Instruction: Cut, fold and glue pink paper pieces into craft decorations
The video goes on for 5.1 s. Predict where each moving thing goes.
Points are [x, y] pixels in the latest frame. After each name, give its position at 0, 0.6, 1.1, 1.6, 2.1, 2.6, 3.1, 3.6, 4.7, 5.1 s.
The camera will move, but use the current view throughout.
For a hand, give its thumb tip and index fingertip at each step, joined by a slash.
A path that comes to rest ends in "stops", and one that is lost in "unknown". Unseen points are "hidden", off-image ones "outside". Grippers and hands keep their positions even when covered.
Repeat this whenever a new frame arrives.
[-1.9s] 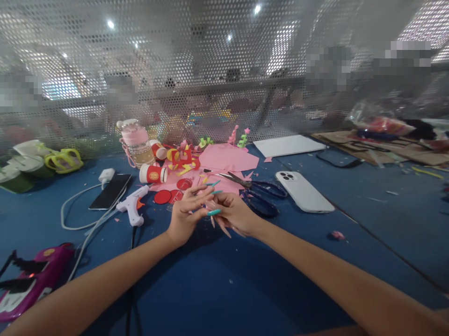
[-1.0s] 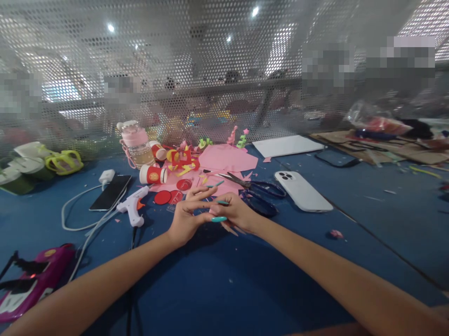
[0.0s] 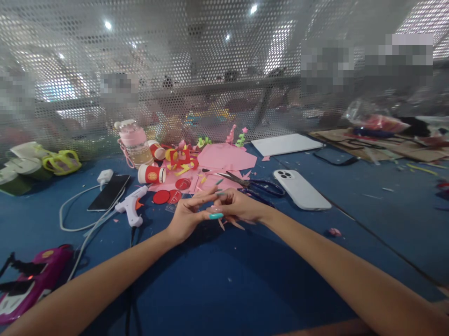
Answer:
small folded pink paper piece: [213, 210] [215, 216] [214, 216] [216, 219] [210, 214] [210, 210] [212, 212] [210, 211] [208, 203] [209, 201]
left hand: [220, 216]/[217, 196] [217, 220]/[221, 208] [220, 225]/[221, 203] [220, 226]/[223, 209] [217, 221]/[218, 201] [213, 214]/[213, 195] [215, 220]/[223, 202] [218, 215]/[220, 202] [211, 207]/[215, 204] [217, 211]/[217, 200]
right hand: [212, 211]/[220, 218] [211, 221]/[213, 223] [216, 218]/[214, 222] [212, 224]/[210, 221] [204, 213]/[199, 204] [203, 212]/[210, 209] [208, 215]/[215, 212] [206, 213]/[212, 217] [210, 205]/[210, 213] [208, 201]/[218, 208]

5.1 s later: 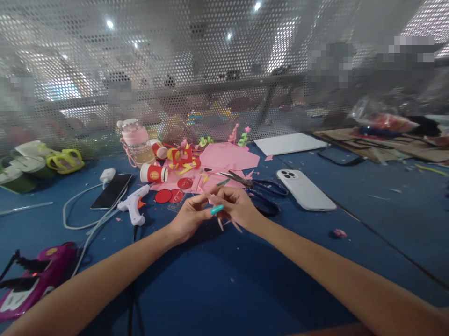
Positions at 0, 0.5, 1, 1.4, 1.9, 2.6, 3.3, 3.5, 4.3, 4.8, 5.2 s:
small folded pink paper piece: [211, 201] [211, 203] [216, 211] [214, 210] [210, 204] [215, 198] [211, 203] [213, 204] [210, 201] [210, 203] [209, 206]
left hand: [219, 210]/[219, 199] [216, 208]/[220, 204] [221, 216]/[221, 202] [223, 216]/[223, 202] [215, 206]/[214, 197] [203, 197]/[218, 206] [219, 202]/[213, 213] [215, 197]/[208, 211] [211, 198]/[211, 211] [204, 204]/[208, 210] [207, 205]/[205, 211]
right hand: [210, 200]/[220, 208] [213, 202]/[211, 208] [215, 210]/[217, 213] [212, 204]/[214, 212] [208, 199]/[213, 209] [212, 191]/[216, 209] [205, 203]/[214, 212] [217, 186]/[215, 206] [210, 197]/[213, 212] [210, 189]/[215, 214] [207, 199]/[216, 215]

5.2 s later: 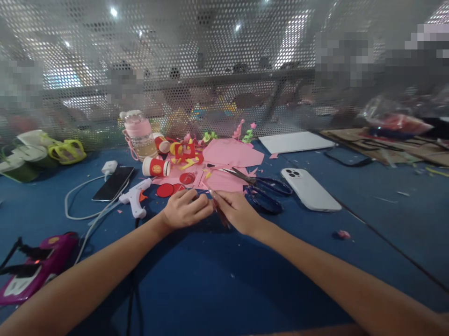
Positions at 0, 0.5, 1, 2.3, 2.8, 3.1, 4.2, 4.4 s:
left hand: [209, 201]/[207, 206] [212, 206]/[206, 202] [217, 212]/[208, 200] [213, 193]/[207, 205] [207, 190]/[204, 200] [207, 191]/[206, 202] [208, 192]/[205, 202] [211, 192]/[207, 202]
right hand: [210, 194]/[218, 210] [205, 201]/[210, 211] [207, 193]/[214, 206] [211, 192]/[219, 211] [214, 188]/[214, 205] [213, 194]/[217, 208] stops

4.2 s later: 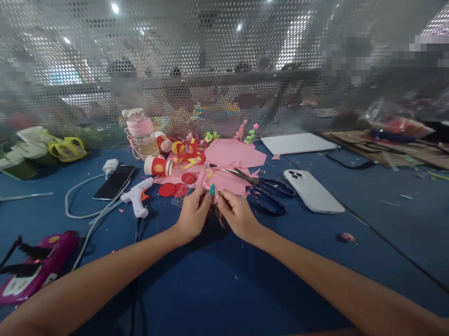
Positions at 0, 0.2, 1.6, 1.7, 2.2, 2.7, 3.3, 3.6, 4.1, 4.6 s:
left hand: [212, 192]/[208, 202] [215, 192]/[210, 202] [225, 200]/[216, 206] [226, 202]/[217, 209] [225, 196]/[217, 205] [219, 190]/[213, 203] [216, 201]/[216, 194] [213, 200]/[215, 195] [213, 199]/[209, 201] [220, 205]/[215, 187]

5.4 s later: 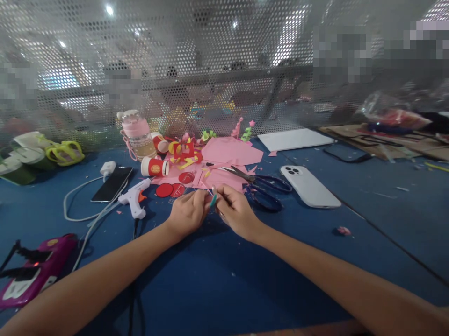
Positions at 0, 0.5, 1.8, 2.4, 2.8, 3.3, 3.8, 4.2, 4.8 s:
small folded pink paper piece: [210, 198] [210, 197] [210, 200] [208, 197] [205, 194] [202, 192] [204, 193] [203, 193] [200, 192]
left hand: [211, 200]/[209, 200] [211, 199]/[209, 191] [214, 204]/[211, 205] [208, 193]/[207, 205] [199, 191]/[200, 202] [195, 188]/[198, 202] [197, 190]/[200, 202] [198, 190]/[200, 203] [193, 187]/[197, 200]
right hand: [210, 195]/[218, 203] [212, 191]/[218, 203] [211, 195]/[218, 209] [211, 191]/[219, 206] [227, 185]/[229, 183] [255, 199]/[261, 190] [257, 195]/[268, 183] [251, 192]/[259, 194] [251, 195]/[261, 197]

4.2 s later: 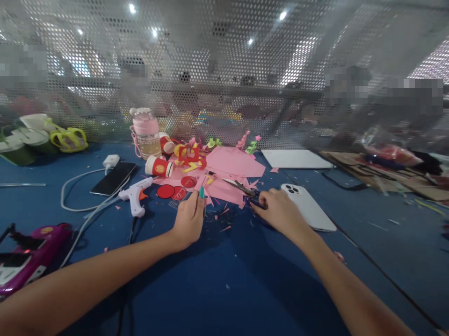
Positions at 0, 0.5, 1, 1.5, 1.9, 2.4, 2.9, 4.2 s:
small folded pink paper piece: [207, 199] [204, 198] [196, 183] [199, 180] [201, 183] [202, 184] [203, 185] [214, 205]
large blue-handled scissors: [254, 196] [256, 203] [236, 216] [221, 226] [221, 227] [223, 229] [227, 224] [266, 203]
left hand: [202, 195]/[203, 208] [198, 192]/[200, 205] [192, 181]/[195, 194] [193, 178]/[198, 188] [195, 180]/[200, 192] [196, 182]/[201, 193] [199, 185]/[202, 196] [215, 201]/[214, 214]
right hand: [253, 204]/[260, 207] [252, 208]/[262, 211] [245, 206]/[230, 225] [222, 235]/[216, 239] [211, 230]/[217, 237] [209, 233]/[214, 235] [215, 222]/[222, 229] [217, 202]/[215, 214]

